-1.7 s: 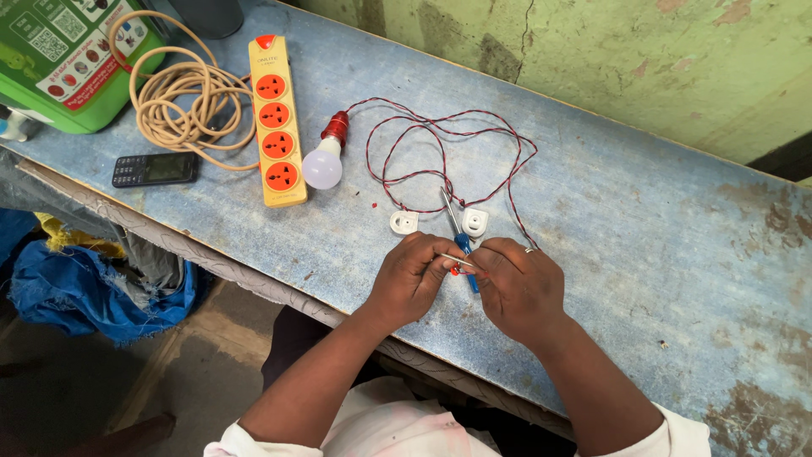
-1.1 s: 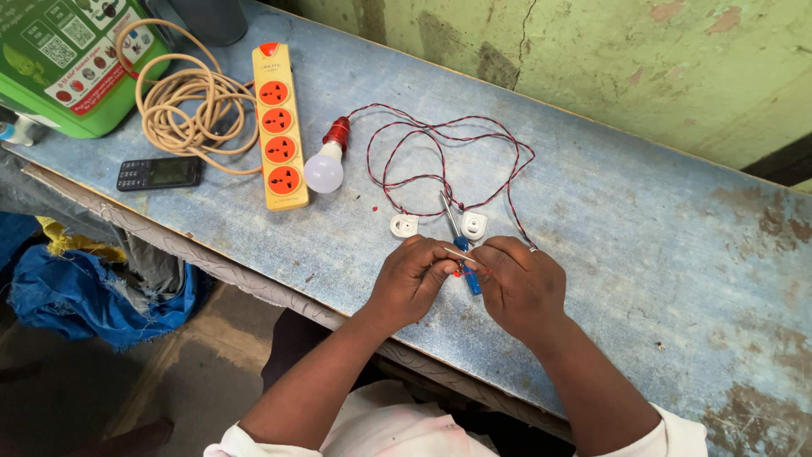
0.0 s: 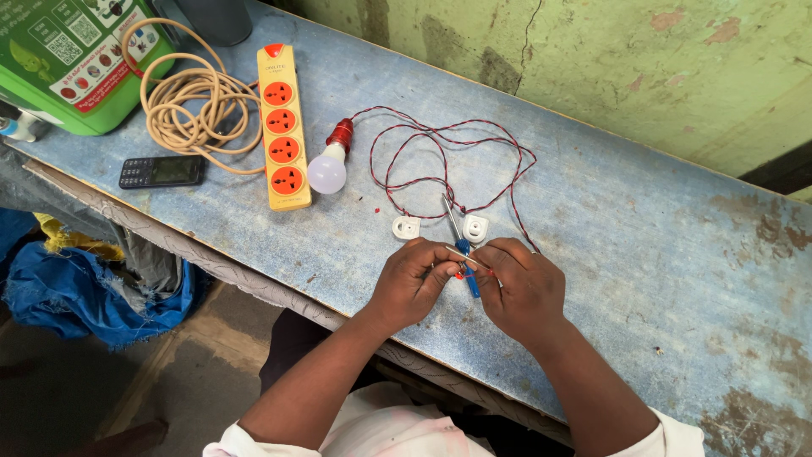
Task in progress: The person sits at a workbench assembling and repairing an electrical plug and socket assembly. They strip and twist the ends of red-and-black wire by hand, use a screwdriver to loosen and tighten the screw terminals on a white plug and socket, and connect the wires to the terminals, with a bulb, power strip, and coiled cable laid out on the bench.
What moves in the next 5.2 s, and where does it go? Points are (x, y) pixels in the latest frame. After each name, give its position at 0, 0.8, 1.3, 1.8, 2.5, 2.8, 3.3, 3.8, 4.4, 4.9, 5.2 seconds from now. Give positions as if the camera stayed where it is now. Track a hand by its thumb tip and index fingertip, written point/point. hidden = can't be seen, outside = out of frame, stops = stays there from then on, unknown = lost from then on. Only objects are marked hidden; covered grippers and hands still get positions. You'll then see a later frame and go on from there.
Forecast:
red-handled screwdriver: (480, 264) (479, 255) (472, 257) stops
white plug body with red switch: (458, 274) (435, 257) stops
left hand: (460, 267)/(461, 262) (424, 236)/(427, 230) (424, 235)/(428, 229) (424, 235)/(429, 229) (423, 234)/(426, 228) (423, 234)/(426, 229) (425, 240)/(426, 233) stops

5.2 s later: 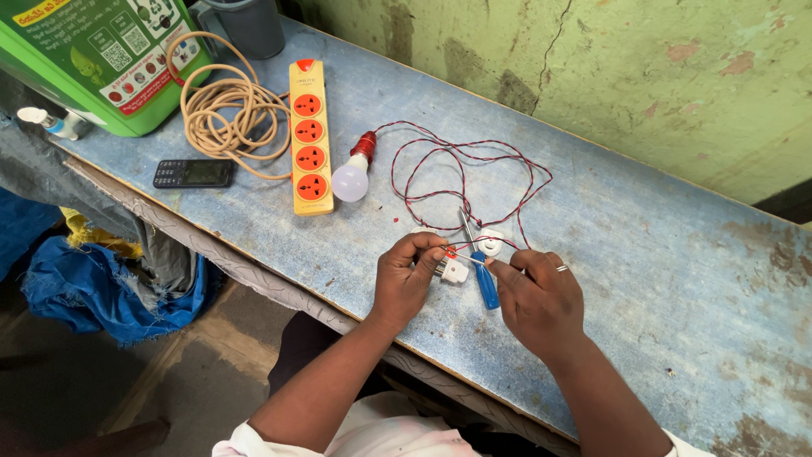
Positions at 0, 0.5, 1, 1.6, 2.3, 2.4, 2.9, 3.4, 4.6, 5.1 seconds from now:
red-handled screwdriver: (487, 264) (488, 263) (488, 264) (486, 264) (484, 267) (484, 267) (518, 297) (502, 305) stops
white plug body with red switch: (452, 268) (452, 269) (452, 269) (452, 269) (453, 270) (454, 270) (463, 276) (468, 280) hidden hidden
left hand: (444, 254)/(445, 244) (444, 253)/(445, 244) (444, 254)/(445, 245) (445, 255)/(444, 245) (450, 259)/(449, 252) (450, 259)/(448, 251) (466, 274)/(464, 265) (476, 282)/(470, 273) (481, 290)/(475, 276) (484, 290)/(475, 277)
right hand: (499, 275)/(489, 260) (501, 278)/(491, 260) (503, 279)/(493, 260) (500, 281)/(487, 265) (492, 281)/(484, 268) (493, 280)/(485, 269) (495, 275)/(504, 260) (486, 283)/(492, 274) (487, 287)/(495, 281) (489, 286)/(497, 282)

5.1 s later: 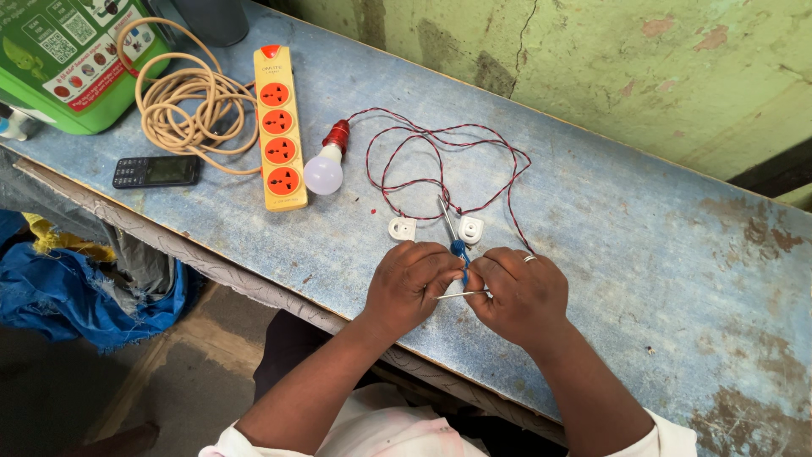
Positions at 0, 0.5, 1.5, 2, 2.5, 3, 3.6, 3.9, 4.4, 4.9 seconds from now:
white plug body with red switch: hidden (456, 282) (455, 281) (444, 269) stops

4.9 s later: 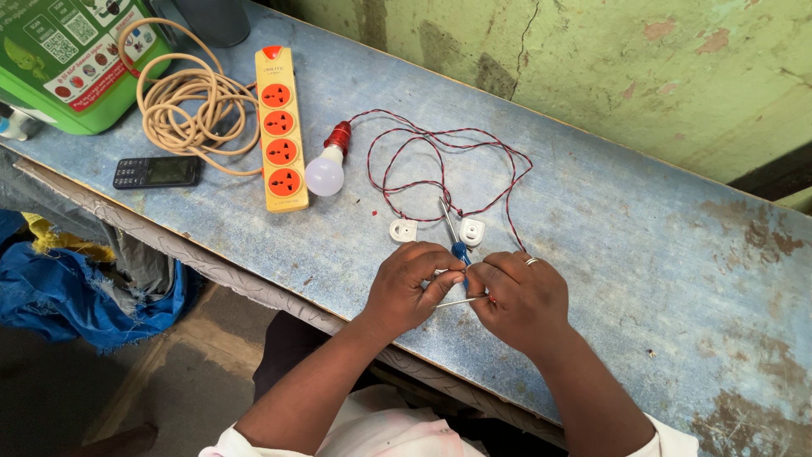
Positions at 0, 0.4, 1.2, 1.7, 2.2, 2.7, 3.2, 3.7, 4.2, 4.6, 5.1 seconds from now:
white plug body with red switch: (443, 272) (442, 270) hidden hidden hidden hidden hidden hidden hidden hidden (456, 287)

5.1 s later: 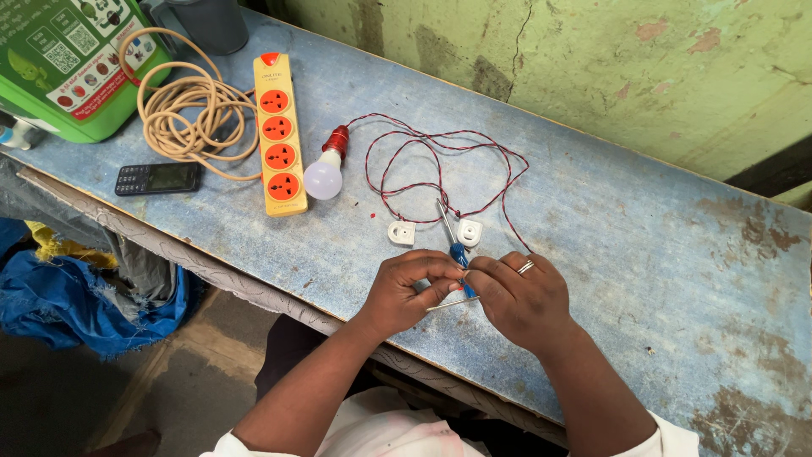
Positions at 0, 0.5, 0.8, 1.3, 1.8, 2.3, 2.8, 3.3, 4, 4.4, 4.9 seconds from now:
red-handled screwdriver: (472, 300) (475, 300) (475, 300) (511, 240) (489, 254) (483, 258) stops
white plug body with red switch: (454, 287) (455, 286) (456, 289) (447, 269) (438, 265) stops
left hand: (455, 287)/(461, 274) (453, 286)/(459, 272) (457, 289)/(464, 273) (445, 273)/(448, 253) (435, 260)/(434, 241) stops
right hand: (477, 278)/(473, 274) (480, 281)/(475, 266) (479, 283)/(475, 267) (502, 258)/(509, 247) (494, 259)/(485, 244) (494, 264)/(490, 259) (494, 267)/(485, 259) (494, 266)/(482, 257) (492, 269)/(481, 258) stops

